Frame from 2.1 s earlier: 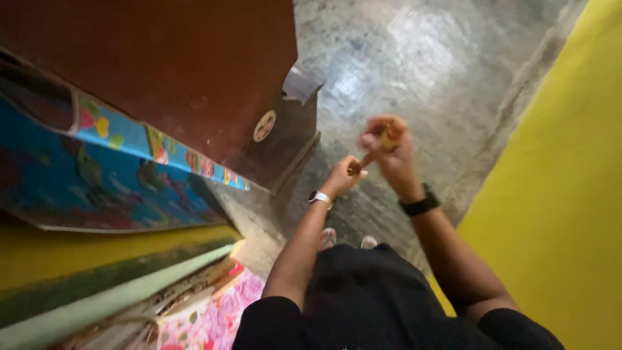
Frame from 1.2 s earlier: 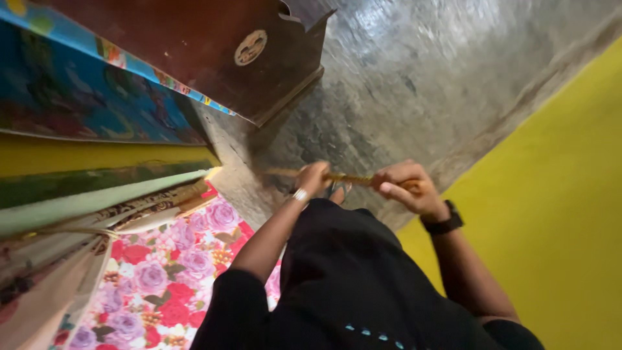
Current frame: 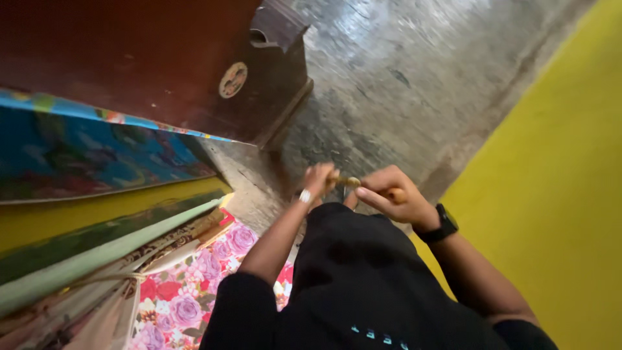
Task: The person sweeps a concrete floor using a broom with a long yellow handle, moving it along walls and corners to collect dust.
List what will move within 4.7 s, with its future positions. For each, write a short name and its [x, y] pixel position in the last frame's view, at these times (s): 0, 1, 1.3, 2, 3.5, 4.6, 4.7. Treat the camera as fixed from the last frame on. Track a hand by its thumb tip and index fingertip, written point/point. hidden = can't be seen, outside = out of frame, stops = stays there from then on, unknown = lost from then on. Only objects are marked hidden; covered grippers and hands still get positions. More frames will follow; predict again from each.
broom with long yellow handle: [335, 179] [327, 202] [368, 162] [327, 199] [376, 153] [394, 164] [406, 148]
left hand: [339, 172]/[332, 175] [323, 202]/[317, 205] [373, 151]/[366, 153] [329, 199]/[319, 202] [376, 151]/[366, 152] [398, 162]/[391, 158] [414, 149]/[405, 141]
right hand: [358, 192]/[374, 201] [363, 202]/[384, 208] [372, 193]/[393, 201] [366, 208]/[390, 210] [402, 172]/[430, 183] [411, 196]/[442, 200] [397, 196]/[422, 198]

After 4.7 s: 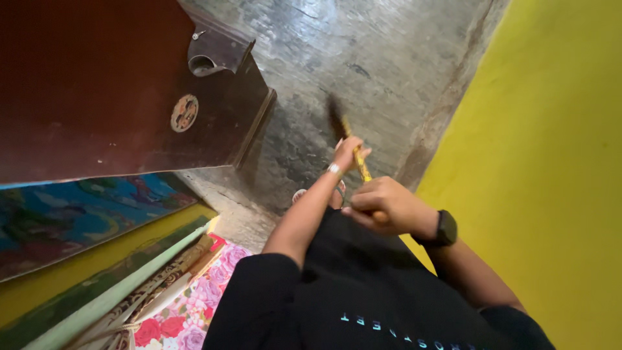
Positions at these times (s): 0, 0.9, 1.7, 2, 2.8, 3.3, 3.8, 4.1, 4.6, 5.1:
broom with long yellow handle: [358, 156] [312, 179] [414, 114] [426, 131] [381, 313] [374, 254] [379, 275] [367, 338] [386, 229] [394, 340]
left hand: [373, 149]/[362, 143] [317, 175]/[309, 177] [402, 129]/[382, 126] [397, 152]/[387, 142] [345, 306]/[346, 289] [350, 241]/[353, 238] [353, 255]/[357, 254] [338, 329]/[339, 314] [367, 217]/[362, 209] [363, 324]/[362, 304]
right hand: [346, 214]/[369, 212] [340, 179]/[357, 186] [498, 139]/[501, 152] [511, 164]/[499, 180] outside [391, 296]/[388, 313] outside outside [402, 291]/[399, 295] outside

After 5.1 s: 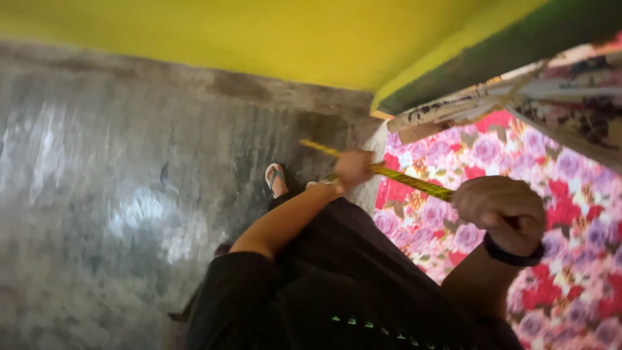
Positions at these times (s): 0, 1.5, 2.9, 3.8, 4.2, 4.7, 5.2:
broom with long yellow handle: [377, 169] [337, 103] [232, 128] [371, 84] [279, 95] [374, 85] [292, 84]
left hand: [384, 165]/[367, 167] [359, 120]/[352, 118] [257, 141]/[256, 136] [387, 105]/[380, 106] [288, 106]/[284, 104] [377, 109]/[374, 102] [297, 100]/[294, 97]
right hand: [483, 215]/[472, 213] [291, 91]/[319, 102] [207, 148]/[219, 142] [353, 81]/[374, 76] [311, 102]/[319, 98] [443, 58]/[454, 64] [315, 89]/[325, 85]

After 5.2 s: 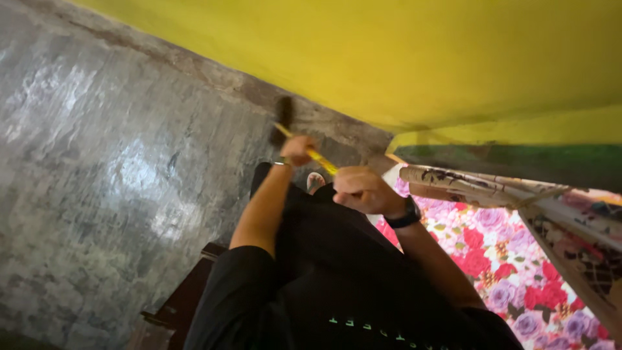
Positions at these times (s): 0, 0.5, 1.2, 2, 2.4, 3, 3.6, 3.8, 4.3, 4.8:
broom with long yellow handle: [314, 155] [341, 153] [190, 101] [217, 120] [144, 105] [234, 118] [143, 92] [148, 86] [221, 131] [126, 126]
left hand: [316, 153]/[314, 149] [354, 159]/[352, 147] [222, 107]/[220, 104] [267, 133]/[266, 124] [189, 114]/[187, 112] [284, 135]/[284, 122] [189, 98]/[187, 94] [190, 93]/[185, 87] [278, 143]/[277, 132] [179, 126]/[176, 125]
right hand: [332, 203]/[343, 197] [397, 201]/[400, 200] [162, 132]/[172, 126] [110, 132]/[139, 121] [101, 129]/[113, 127] [133, 115]/[170, 115] [106, 120]/[123, 120] [148, 117]/[154, 120] [105, 137]/[141, 133] [76, 158]/[91, 155]

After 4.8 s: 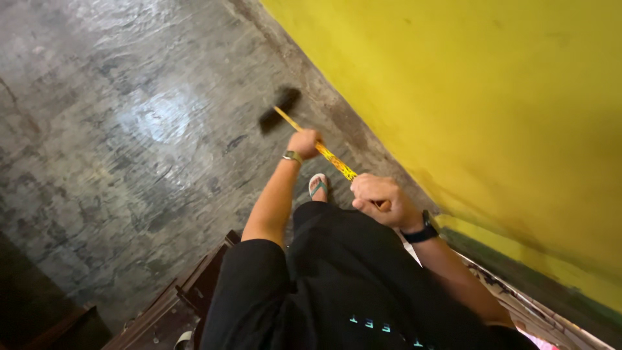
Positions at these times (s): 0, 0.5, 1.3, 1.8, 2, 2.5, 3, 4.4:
broom with long yellow handle: [320, 147] [406, 183] [335, 126] [418, 191] [410, 193] [343, 130] [424, 191] [395, 188]
left hand: [323, 146]/[320, 144] [400, 189]/[398, 177] [334, 126]/[331, 122] [407, 199]/[409, 190] [406, 203]/[409, 193] [342, 130]/[339, 123] [419, 199]/[419, 190] [393, 198]/[395, 187]
right hand: [355, 203]/[362, 203] [503, 246]/[496, 255] [369, 185]/[380, 184] [485, 237]/[497, 249] [425, 214]/[453, 220] [385, 187]/[390, 189] [481, 237]/[499, 245] [396, 204]/[421, 210]

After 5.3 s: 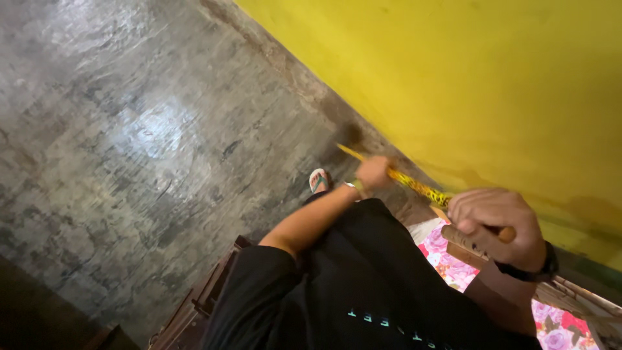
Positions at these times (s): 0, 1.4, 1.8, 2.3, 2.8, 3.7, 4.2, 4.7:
broom with long yellow handle: [394, 174] [329, 178] [353, 301] [367, 337] [305, 318] [313, 300] [313, 324] [331, 324]
left hand: [395, 180]/[392, 167] [320, 145]/[317, 164] [329, 249]/[343, 259] [354, 287]/[360, 297] [290, 248]/[293, 257] [298, 256]/[303, 261] [292, 254]/[300, 262] [323, 280]/[331, 289]
right hand: [462, 222]/[479, 238] [428, 218]/[431, 185] outside/[387, 323] outside outside outside outside outside

